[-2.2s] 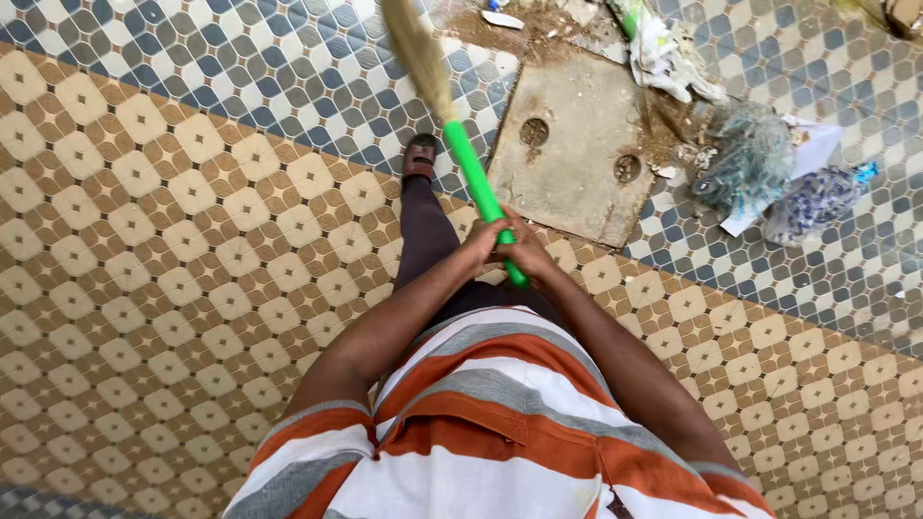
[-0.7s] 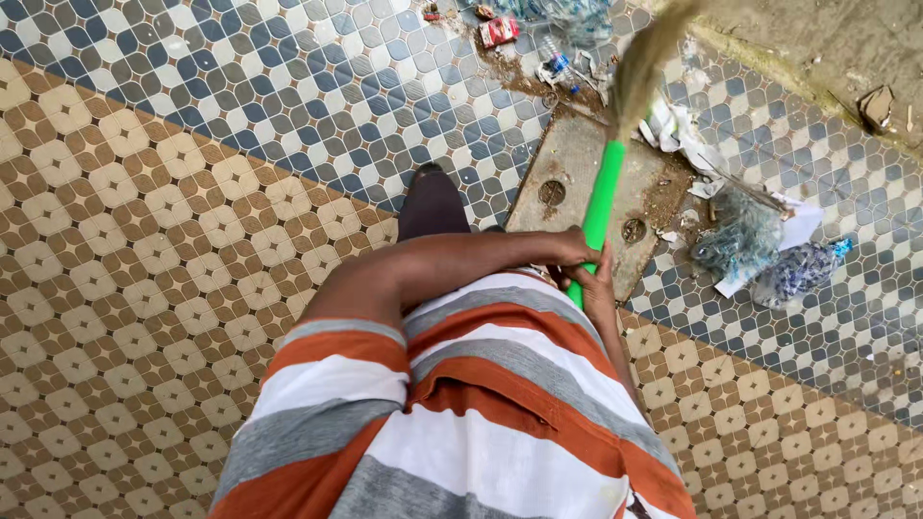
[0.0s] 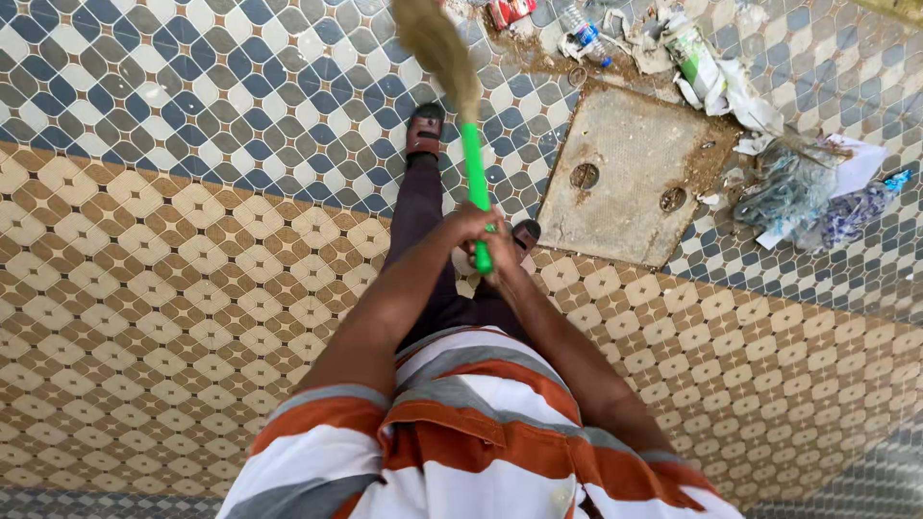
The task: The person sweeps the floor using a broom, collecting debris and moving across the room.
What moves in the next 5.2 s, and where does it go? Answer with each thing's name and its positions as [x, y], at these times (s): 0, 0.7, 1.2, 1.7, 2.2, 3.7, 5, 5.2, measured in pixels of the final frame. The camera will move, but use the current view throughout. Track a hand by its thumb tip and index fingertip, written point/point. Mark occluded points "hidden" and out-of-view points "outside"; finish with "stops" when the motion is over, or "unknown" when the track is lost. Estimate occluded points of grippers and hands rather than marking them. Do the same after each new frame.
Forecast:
grass broom with green handle: [469, 125] [633, 150] outside [568, 20] [772, 120] [707, 161] [515, 175] [609, 227]
white and lime-green wrapper: [702, 69] [741, 55] [751, 35] [751, 35] [852, 119] [748, 153] stops
crushed bottle with blue cap: [584, 37] [775, 98] [798, 76] [798, 76] [879, 85] hidden hidden hidden
left hand: [501, 213]/[490, 225] [583, 277]/[569, 280] [466, 167]/[459, 150] [547, 141]/[541, 147] [681, 231]/[658, 209] [627, 285]/[612, 286] [529, 260]/[522, 265] [615, 310]/[605, 313]
right hand: [476, 232]/[486, 208] [554, 283]/[594, 263] [452, 201]/[477, 135] [531, 144]/[549, 128] [662, 223]/[703, 209] [595, 287]/[636, 268] [526, 294]/[535, 252] [589, 327]/[606, 304]

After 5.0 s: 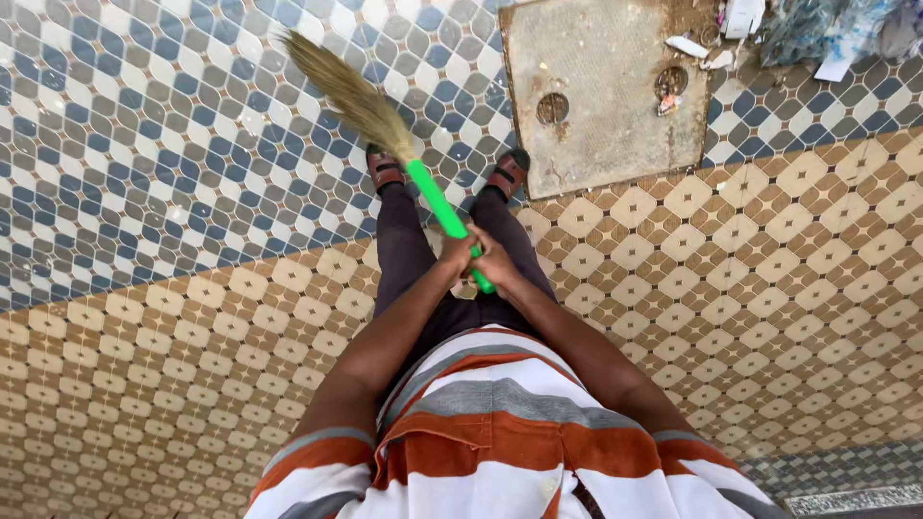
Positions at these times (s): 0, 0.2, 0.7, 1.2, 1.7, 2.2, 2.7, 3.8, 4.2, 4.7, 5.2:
grass broom with green handle: [414, 164] [542, 168] [556, 110] [714, 44] outside outside outside [588, 47] outside [814, 3] outside
crumpled gray-blue plastic wrap: [822, 26] [822, 26] [822, 26] [822, 26] [822, 26] [840, 16] outside hidden hidden outside outside
left hand: [476, 235]/[476, 242] [585, 251]/[581, 257] [575, 234]/[573, 235] [648, 160]/[623, 142] [579, 92]/[572, 118] outside outside outside outside outside outside
right hand: [466, 274]/[465, 228] [555, 280]/[576, 247] [556, 259]/[583, 211] [635, 170]/[666, 148] [582, 114]/[590, 72] outside outside outside outside outside outside

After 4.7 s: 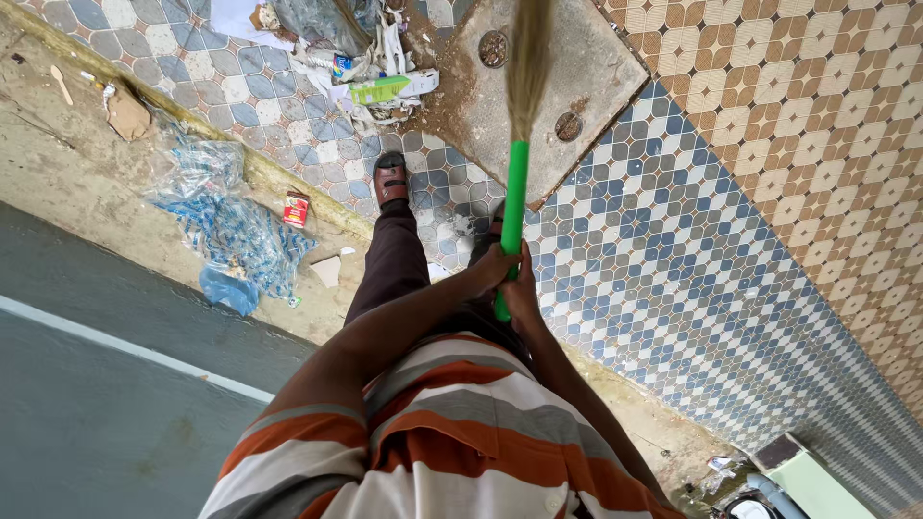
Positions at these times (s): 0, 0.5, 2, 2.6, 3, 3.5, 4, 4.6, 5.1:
grass broom with green handle: [519, 143] [444, 39] [558, 55] [418, 217] [419, 133] [415, 25] [518, 181] [434, 136] [424, 208]
left hand: [522, 255]/[513, 253] [492, 198]/[489, 195] [569, 149]/[554, 154] [520, 225]/[526, 231] [499, 133]/[504, 141] [544, 111]/[542, 116] [542, 271]/[539, 267] [468, 285]/[471, 259] [443, 290]/[444, 286]
right hand: [497, 282]/[521, 237] [474, 218]/[489, 162] [558, 145]/[557, 135] [560, 268]/[525, 219] [526, 185]/[506, 134] [556, 187]/[541, 116] [489, 289]/[500, 245] [456, 307]/[473, 254] [430, 310]/[437, 283]

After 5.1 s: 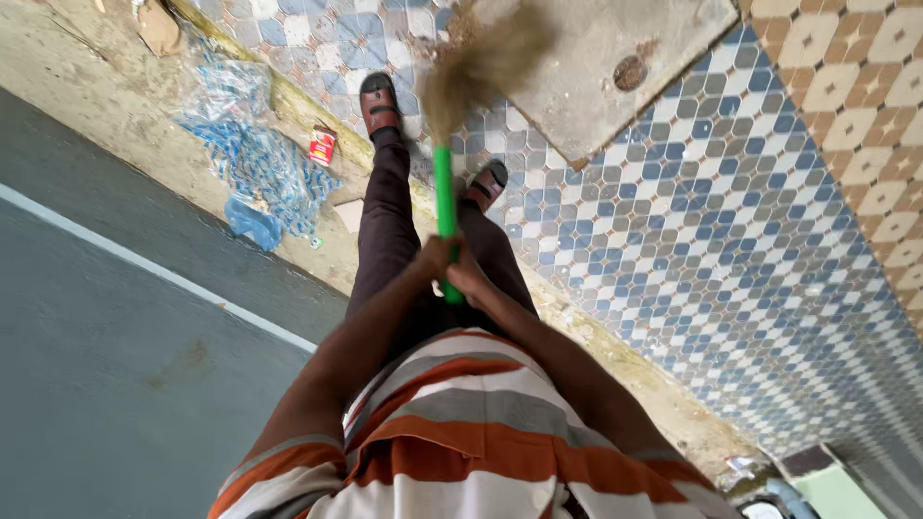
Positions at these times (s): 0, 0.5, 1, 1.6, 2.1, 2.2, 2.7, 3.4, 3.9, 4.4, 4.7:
grass broom with green handle: [441, 148] [504, 129] [393, 115] [431, 46] [448, 91] [433, 45] [593, 151] outside [637, 22] outside [430, 138]
left hand: [456, 244]/[458, 240] [508, 275]/[510, 267] [439, 255]/[439, 229] [455, 167]/[454, 164] [461, 179]/[454, 185] [447, 169]/[436, 165] [526, 281]/[537, 251] [607, 171]/[603, 178] [640, 131]/[612, 141] [544, 24]/[547, 33] [487, 86]/[517, 78]
right hand: [438, 264]/[449, 235] [488, 296]/[503, 256] [432, 273]/[444, 223] [431, 188]/[446, 153] [422, 198]/[445, 172] [420, 191]/[447, 148] [517, 258]/[523, 243] [606, 163]/[628, 124] [599, 121]/[598, 107] [607, 96]/[544, 4] [537, 112]/[477, 87]

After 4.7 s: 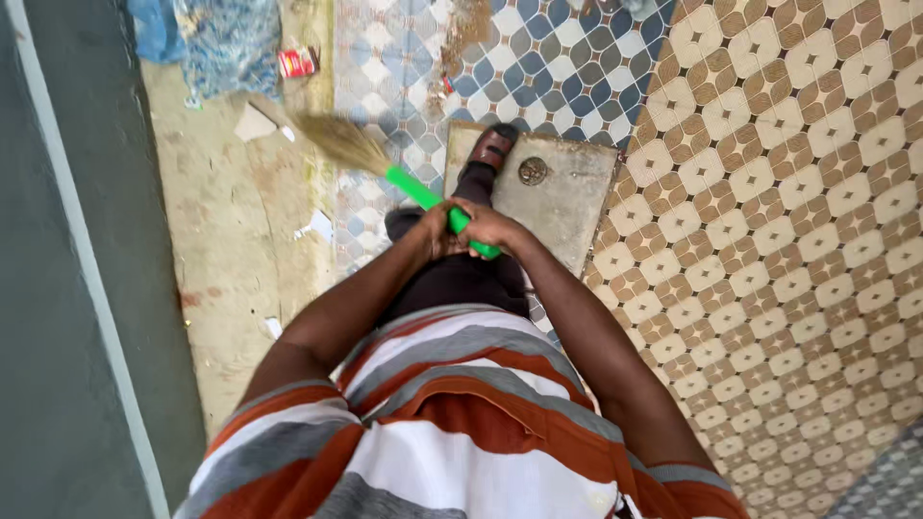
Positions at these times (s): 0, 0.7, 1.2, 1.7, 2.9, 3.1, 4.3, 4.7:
grass broom with green handle: [392, 173] [551, 96] outside [520, 89] outside outside outside outside
left hand: [451, 190]/[468, 206] [602, 198]/[587, 204] [701, 87]/[693, 110] [597, 141]/[602, 152] outside outside outside outside
right hand: [460, 237]/[448, 186] [612, 252]/[625, 190] [686, 152]/[711, 95] [624, 182]/[607, 134] outside outside outside outside

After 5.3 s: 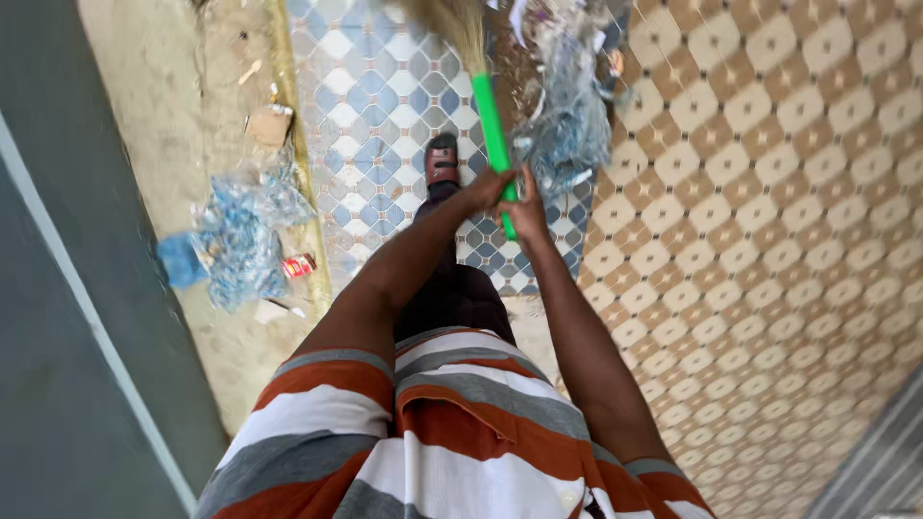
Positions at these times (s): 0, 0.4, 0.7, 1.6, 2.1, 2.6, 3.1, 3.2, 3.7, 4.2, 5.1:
grass broom with green handle: [480, 78] [616, 204] [543, 348] [540, 6] [532, 148] [443, 303] [440, 8] outside [504, 7] [474, 2] [528, 77]
left hand: [522, 201]/[524, 170] [544, 305]/[539, 283] [479, 404]/[470, 395] [499, 79]/[484, 82] [433, 240]/[428, 225] [368, 330]/[360, 323] [356, 69]/[339, 76] outside [388, 116]/[387, 125] [408, 66]/[402, 78] [450, 112]/[432, 110]
right hand: [499, 208]/[521, 162] [518, 332]/[558, 303] [465, 405]/[488, 390] [456, 104]/[508, 81] [405, 246]/[454, 229] [353, 319]/[374, 322] [307, 46]/[360, 62] outside [333, 96]/[392, 94] [360, 18]/[387, 24] [452, 82]/[439, 84]

